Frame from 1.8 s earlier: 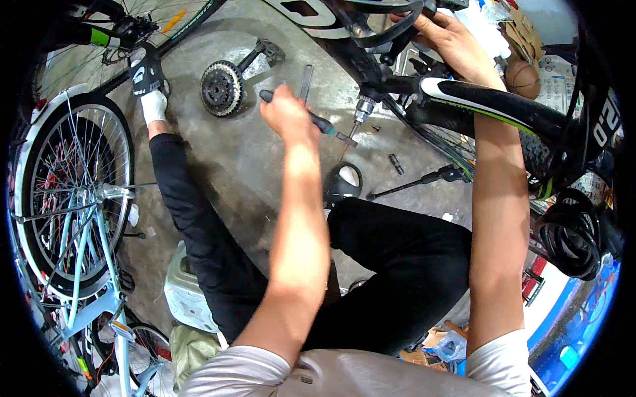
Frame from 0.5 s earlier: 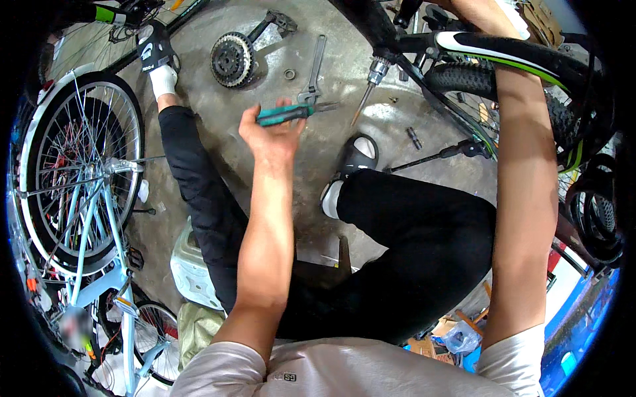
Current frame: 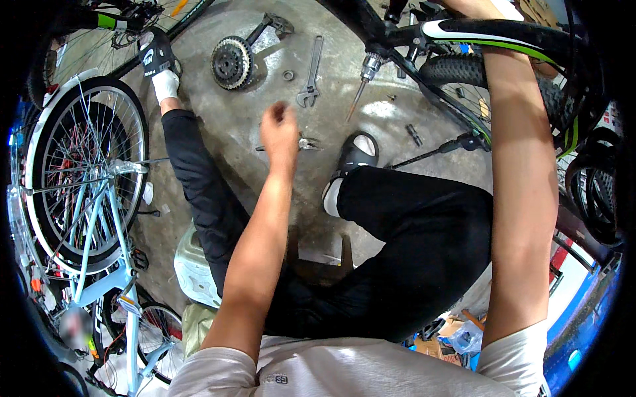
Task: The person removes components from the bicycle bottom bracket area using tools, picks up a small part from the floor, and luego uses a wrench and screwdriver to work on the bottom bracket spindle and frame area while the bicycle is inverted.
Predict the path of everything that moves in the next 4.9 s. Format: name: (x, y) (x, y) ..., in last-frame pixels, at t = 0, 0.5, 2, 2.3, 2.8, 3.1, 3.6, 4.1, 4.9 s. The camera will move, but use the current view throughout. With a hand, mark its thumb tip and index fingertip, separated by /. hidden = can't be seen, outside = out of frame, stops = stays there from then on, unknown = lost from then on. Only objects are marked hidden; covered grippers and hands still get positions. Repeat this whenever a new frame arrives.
left hand: (292, 108)/(290, 107) (364, 80)/(362, 88) (365, 83)/(364, 89) (366, 84)/(355, 86) (369, 69)/(369, 78) (354, 79)/(361, 88) (365, 86)/(353, 85) (359, 80)/(363, 86) (352, 77)/(359, 83)

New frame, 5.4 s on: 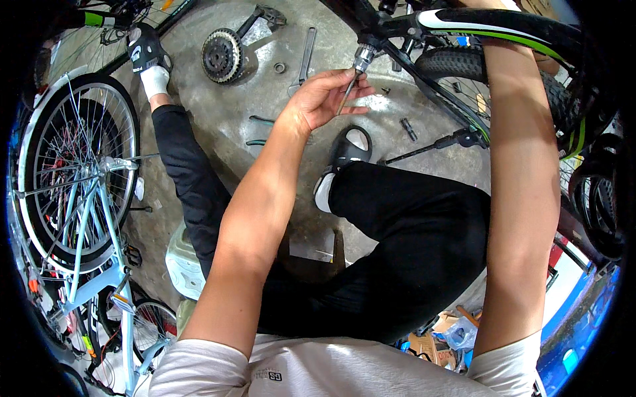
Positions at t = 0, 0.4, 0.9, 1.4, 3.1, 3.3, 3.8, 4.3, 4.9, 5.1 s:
adjustable wrench: (306, 60) (306, 60) (306, 60) (306, 60) (318, 108) (319, 90) (339, 75) (342, 72) (342, 74) (329, 75)
left hand: (350, 70)/(361, 77) (351, 71)/(361, 77) (356, 73)/(358, 77) (355, 73)/(359, 80) (316, 121)/(315, 115) (321, 107)/(321, 102) (342, 88)/(345, 78) (348, 87)/(353, 76) (346, 90)/(348, 77) (342, 94)/(338, 82)

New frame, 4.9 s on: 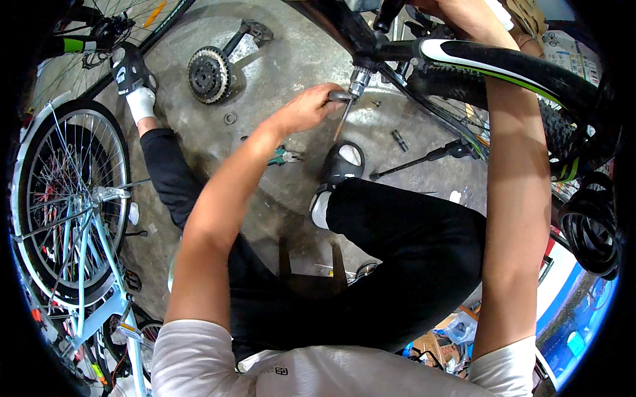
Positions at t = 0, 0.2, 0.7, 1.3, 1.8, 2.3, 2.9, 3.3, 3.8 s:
adjustable wrench: (337, 96) (324, 98) (335, 101) (337, 100) (337, 97) (337, 96) (294, 92) (290, 86) (289, 87)
left hand: (339, 109)/(341, 95) (335, 113)/(330, 100) (341, 113)/(330, 97) (342, 111)/(337, 98) (344, 108)/(335, 92) (342, 106)/(339, 94) (317, 96)/(313, 88) (312, 90)/(313, 84) (275, 90)/(272, 79)

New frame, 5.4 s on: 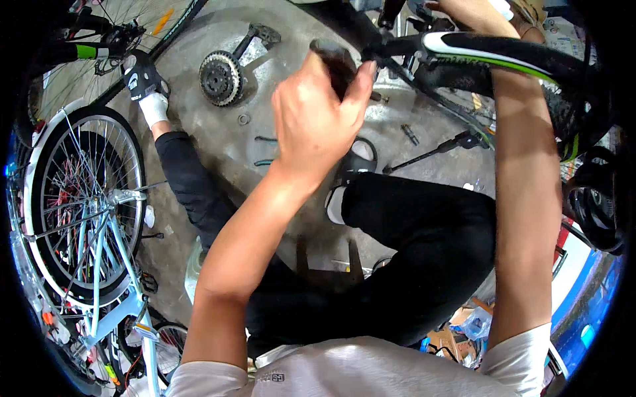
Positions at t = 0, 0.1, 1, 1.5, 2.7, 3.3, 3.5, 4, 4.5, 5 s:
adjustable wrench: (336, 66) (339, 61) (324, 41) (333, 40) (282, 136) (310, 136) stops
left hand: (373, 64)/(351, 65) (371, 65)/(349, 67) (375, 71)/(349, 76) (377, 72)/(354, 75) (306, 128)/(301, 119) (353, 99)/(346, 93) (368, 101)/(360, 90) (366, 107)/(358, 89) (361, 89)/(373, 90) (363, 87)/(376, 92)

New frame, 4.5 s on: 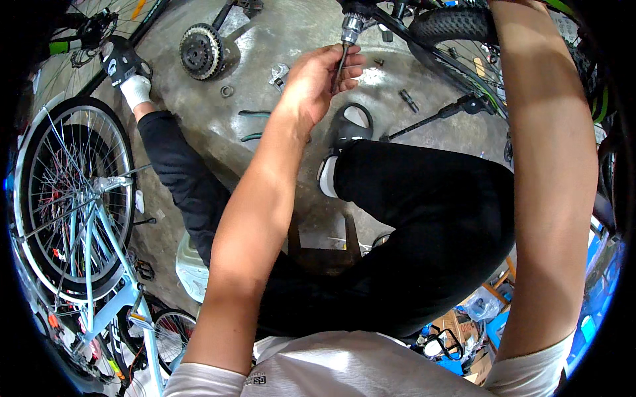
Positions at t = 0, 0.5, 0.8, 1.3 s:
left hand: (341, 47)/(355, 50) (344, 46)/(359, 51) (347, 47)/(359, 52) (315, 64)/(327, 70)

